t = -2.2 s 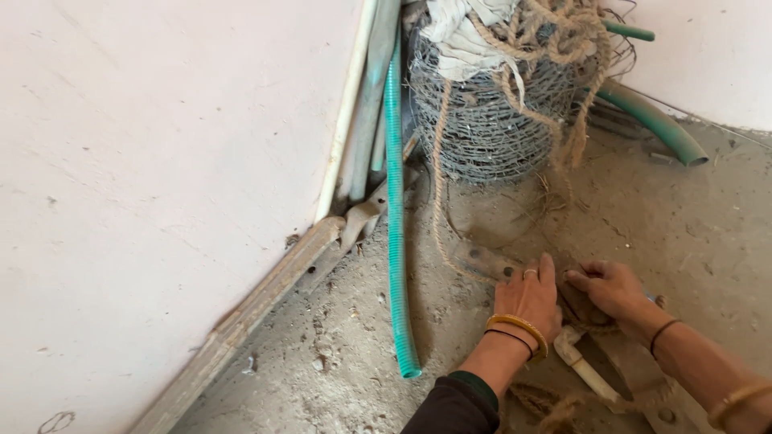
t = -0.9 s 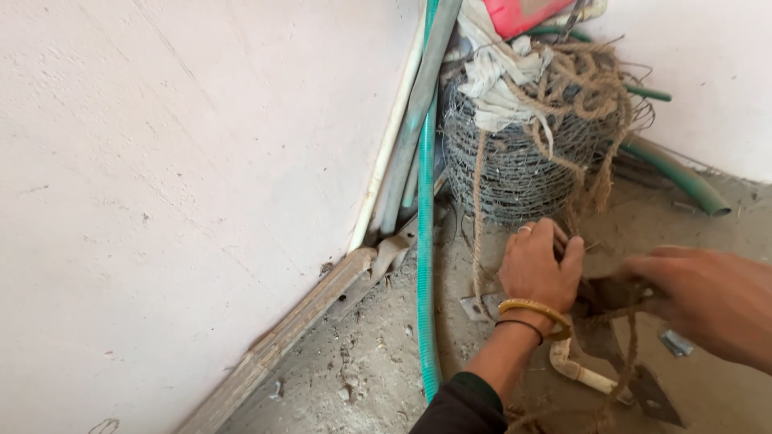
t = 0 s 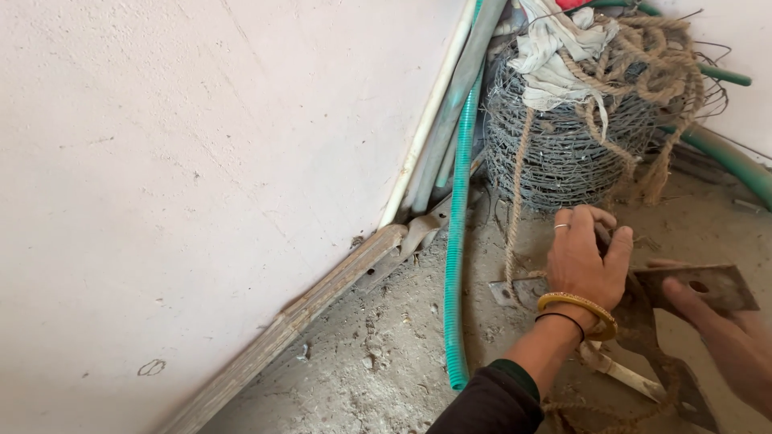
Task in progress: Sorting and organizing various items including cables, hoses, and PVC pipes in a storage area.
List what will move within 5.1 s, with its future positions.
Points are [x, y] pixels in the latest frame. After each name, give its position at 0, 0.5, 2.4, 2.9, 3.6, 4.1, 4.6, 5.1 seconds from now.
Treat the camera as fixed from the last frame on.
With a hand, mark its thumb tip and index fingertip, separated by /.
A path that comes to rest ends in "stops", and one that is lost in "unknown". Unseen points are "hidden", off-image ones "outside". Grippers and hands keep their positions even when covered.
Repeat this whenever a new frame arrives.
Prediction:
rusty metal clamp bracket: [639, 307] [573, 248] hidden hidden [514, 230] [421, 237] [428, 252] [412, 249]
brown jute rope: [627, 416] [627, 416] [524, 266] [498, 305] stops
left hand: [628, 229]/[604, 224] [537, 168]/[545, 148] [589, 348]/[555, 297] [502, 321]/[491, 277] [479, 263]/[455, 225] [423, 263]/[421, 224] [411, 283]/[396, 254] [367, 285]/[382, 261]
right hand: [667, 289]/[663, 302] [576, 220]/[561, 187] unknown

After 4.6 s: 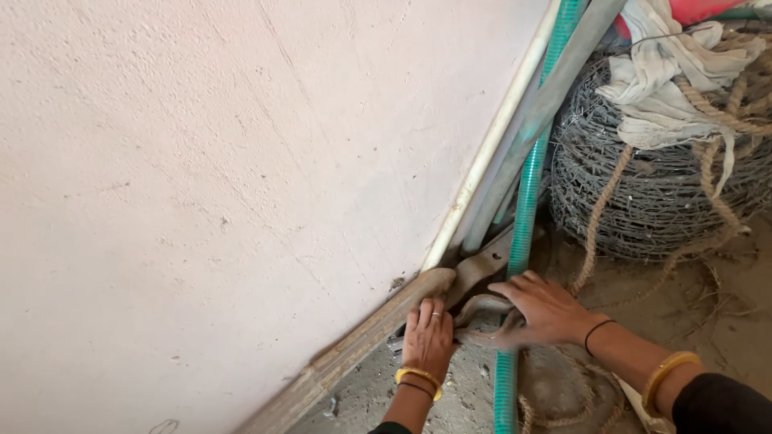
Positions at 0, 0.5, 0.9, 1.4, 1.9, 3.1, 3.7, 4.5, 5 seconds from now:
rusty metal clamp bracket: [480, 311] [465, 309] [453, 271] [473, 284] [479, 285] [496, 311] [440, 356] stops
brown jute rope: [567, 398] [567, 398] [567, 398] [567, 398] [567, 398] [567, 398] [567, 398] outside [551, 313]
short white PVC elbow pipe: [637, 404] [637, 404] [637, 404] [637, 404] [637, 404] [637, 404] [651, 386] outside outside
left hand: [459, 345]/[442, 309] [411, 349]/[428, 321] [446, 312]/[446, 255] [462, 331]/[466, 273] [450, 320]/[450, 285] [485, 356]/[474, 288] [544, 376]/[526, 317] outside/[531, 400] [554, 331]/[526, 293]
right hand: [502, 342]/[497, 288] [499, 305]/[484, 287] [495, 257]/[457, 225] [529, 265]/[470, 238] [506, 277]/[488, 269] [570, 299]/[550, 275] [620, 393]/[613, 346] outside [553, 318]/[553, 302]

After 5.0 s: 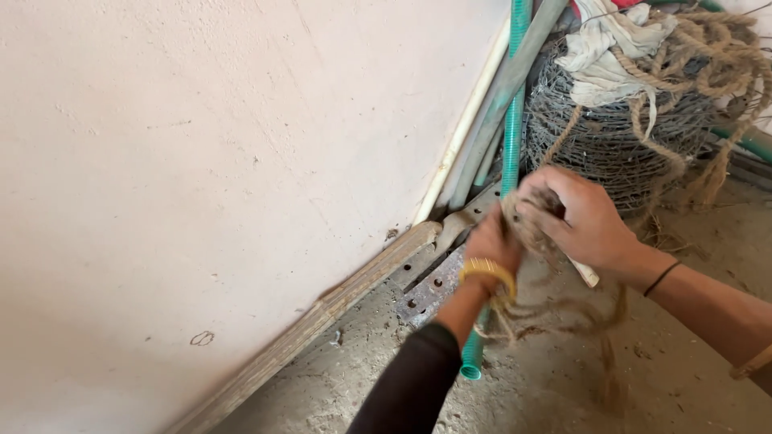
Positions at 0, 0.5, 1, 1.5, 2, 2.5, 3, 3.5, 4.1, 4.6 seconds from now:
brown jute rope: [531, 229] [465, 144] [470, 242] stops
left hand: [530, 234]/[509, 210] [469, 214]/[450, 154] [546, 314]/[539, 261] [560, 313]/[565, 253] [597, 307]/[589, 296] [756, 354]/[738, 351] outside outside outside outside
right hand: [526, 211]/[526, 200] [541, 276]/[527, 215] [565, 312]/[563, 242] [575, 306]/[578, 255] [616, 333]/[608, 284] outside outside outside outside unknown

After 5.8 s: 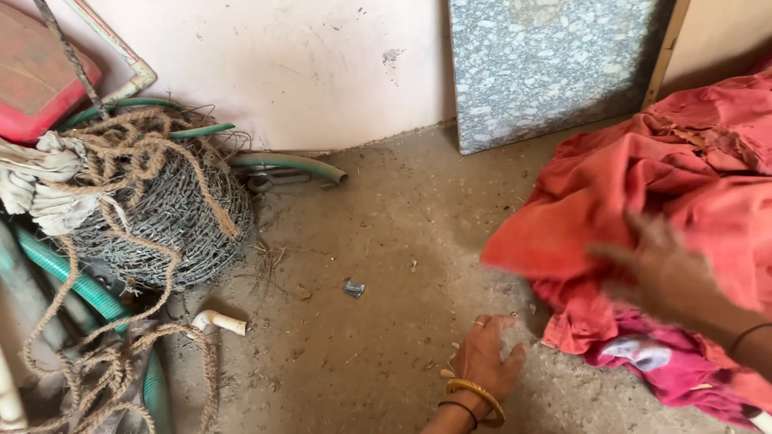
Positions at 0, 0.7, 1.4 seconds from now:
large red cloth: [651, 205] [688, 231] [735, 217]
left hand: [521, 349]/[511, 326] [560, 304]/[559, 245] [596, 244]/[634, 203]
right hand: [612, 282]/[600, 244] [648, 231]/[659, 182] [688, 169]/[728, 172]

